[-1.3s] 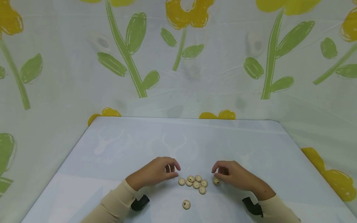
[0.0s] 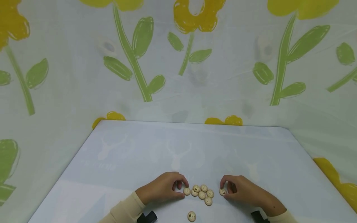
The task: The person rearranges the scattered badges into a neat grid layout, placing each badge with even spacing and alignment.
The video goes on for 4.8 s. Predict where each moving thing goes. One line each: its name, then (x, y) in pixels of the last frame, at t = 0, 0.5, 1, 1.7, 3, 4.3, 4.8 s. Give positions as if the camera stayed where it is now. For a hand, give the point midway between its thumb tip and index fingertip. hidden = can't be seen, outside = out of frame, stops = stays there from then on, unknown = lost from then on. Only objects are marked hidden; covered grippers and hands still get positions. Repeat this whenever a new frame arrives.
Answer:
round wooden badge with dark mark: (223, 192) (223, 192) (223, 191) (214, 182) (199, 168) stops
right hand: (220, 194) (221, 194) (221, 194) (213, 185) (198, 170) (201, 172) (202, 178)

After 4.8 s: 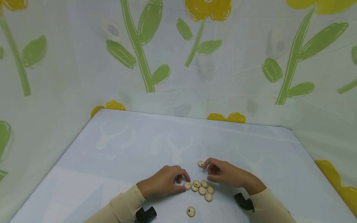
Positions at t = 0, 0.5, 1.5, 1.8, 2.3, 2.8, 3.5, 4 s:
round wooden badge: (204, 183) (204, 183) (205, 183) (205, 184) (204, 184) (205, 183) (207, 176) (209, 171)
right hand: (204, 175) (204, 182) (204, 186) (204, 186) (203, 186) (203, 185) (205, 179) (207, 174)

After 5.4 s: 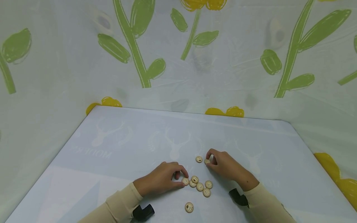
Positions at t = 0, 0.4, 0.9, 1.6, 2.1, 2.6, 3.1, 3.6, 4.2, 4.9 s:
round wooden badge with dark mark: (195, 179) (195, 179) (195, 179) (195, 179) (195, 179) (195, 179) (195, 180) (196, 180) (198, 177) (204, 169)
right hand: (206, 164) (206, 163) (206, 162) (202, 167) (195, 177) (193, 183) (194, 183) (194, 182) (196, 179) (201, 172)

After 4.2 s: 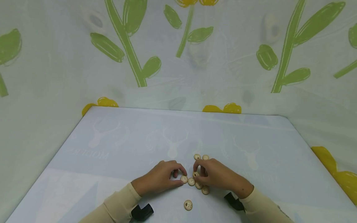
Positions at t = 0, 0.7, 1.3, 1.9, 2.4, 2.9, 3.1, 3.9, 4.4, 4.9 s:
round wooden badge with dark mark: (196, 175) (202, 167) (205, 163) (208, 161) (210, 160) (212, 159) stops
right hand: (194, 177) (199, 170) (203, 165) (206, 163) (208, 162) (210, 161) stops

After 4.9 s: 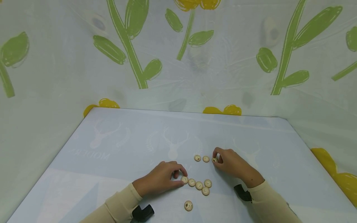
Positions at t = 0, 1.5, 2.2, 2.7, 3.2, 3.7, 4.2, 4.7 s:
right hand: (213, 162) (207, 165) (201, 176) (199, 183) (197, 188) stops

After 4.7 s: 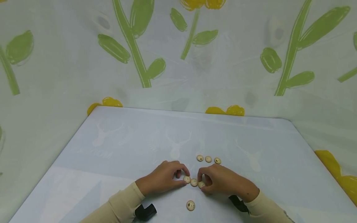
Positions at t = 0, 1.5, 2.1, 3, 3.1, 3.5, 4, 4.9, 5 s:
round wooden badge: (201, 185) (200, 166) stops
right hand: (199, 187) (198, 169) (197, 169) (204, 176) (205, 178) (207, 184) (209, 186) stops

